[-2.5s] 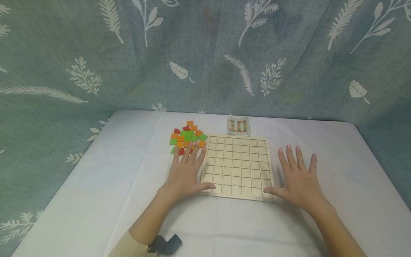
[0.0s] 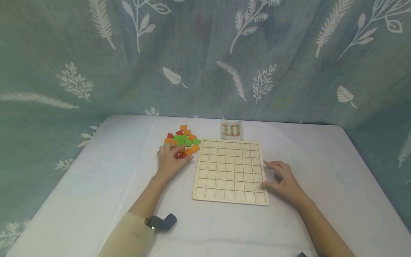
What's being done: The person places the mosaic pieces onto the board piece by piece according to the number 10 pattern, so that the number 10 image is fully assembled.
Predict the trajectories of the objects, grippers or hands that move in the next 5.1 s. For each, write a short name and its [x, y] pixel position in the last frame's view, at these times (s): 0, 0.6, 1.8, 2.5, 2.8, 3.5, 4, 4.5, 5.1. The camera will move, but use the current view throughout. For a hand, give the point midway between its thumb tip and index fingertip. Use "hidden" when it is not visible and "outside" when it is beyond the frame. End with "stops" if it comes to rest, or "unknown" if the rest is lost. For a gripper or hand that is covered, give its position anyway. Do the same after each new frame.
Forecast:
orange square tile: [189, 151] [190, 151] [203, 149] stops
left hand: [183, 150] [183, 151] [196, 148] [199, 148] [196, 146] [189, 148] [188, 148] [186, 150] [193, 151]

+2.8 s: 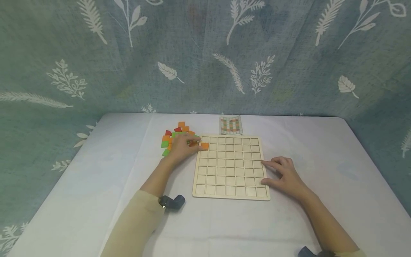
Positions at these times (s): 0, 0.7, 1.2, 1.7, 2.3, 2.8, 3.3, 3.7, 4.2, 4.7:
orange square tile: [193, 143] [194, 145] [194, 147] [193, 147] [201, 148] [209, 152] [212, 153] stops
left hand: [194, 143] [187, 145] [186, 145] [185, 147] [192, 148] [200, 152] [204, 152] [205, 153] [199, 152] [186, 150]

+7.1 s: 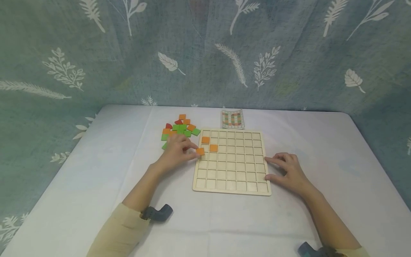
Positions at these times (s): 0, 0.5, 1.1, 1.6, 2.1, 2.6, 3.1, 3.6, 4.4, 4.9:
orange square tile: [200, 151] [208, 160] [212, 164] stops
red quarter-circle tile: [182, 147] [182, 147] [182, 147] [182, 147] [182, 147] [182, 147] [184, 148] [190, 150] [208, 157] [222, 168]
left hand: [191, 153] [199, 161] [203, 165] [204, 164] [199, 158] [180, 148] [179, 148] [185, 151] [203, 158] [217, 168]

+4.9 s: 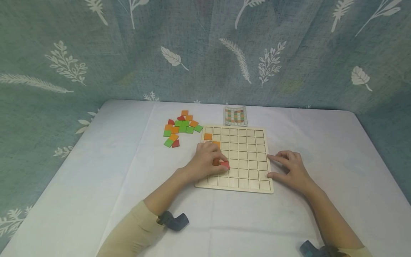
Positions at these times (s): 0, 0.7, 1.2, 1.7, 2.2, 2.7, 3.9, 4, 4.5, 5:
red quarter-circle tile: [225, 165] [233, 172] stops
red quarter-circle tile: [176, 144] [176, 144] [176, 144] [176, 144] [176, 144] [176, 143] [185, 142] [188, 140] [207, 138] [225, 141]
left hand: [220, 165] [228, 172] [230, 172] [216, 166] [193, 155] [172, 144] [180, 141] [183, 140] [201, 139] [221, 142]

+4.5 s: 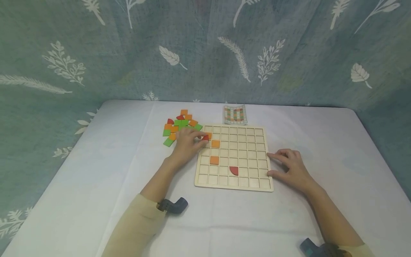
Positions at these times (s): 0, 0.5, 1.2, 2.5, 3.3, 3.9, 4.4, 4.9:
red quarter-circle tile: [206, 138] [224, 140] [234, 137] stops
orange square tile: [173, 136] [173, 136] [173, 136] [173, 136] [173, 136] [174, 136] [178, 139] [184, 150]
left hand: [200, 138] [220, 141] [230, 137] [221, 135] [179, 134] [165, 135] [170, 139] [177, 151]

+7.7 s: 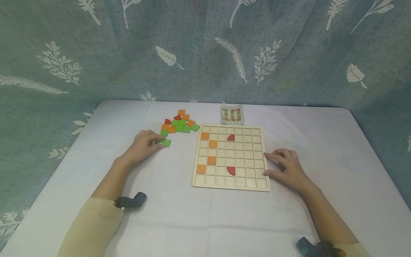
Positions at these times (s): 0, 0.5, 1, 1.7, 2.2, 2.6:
green square tile: [166, 143] [173, 139] [184, 134] [203, 133] [213, 136] [213, 136]
left hand: [158, 142] [164, 140] [175, 134] [195, 134] [204, 136] [203, 136]

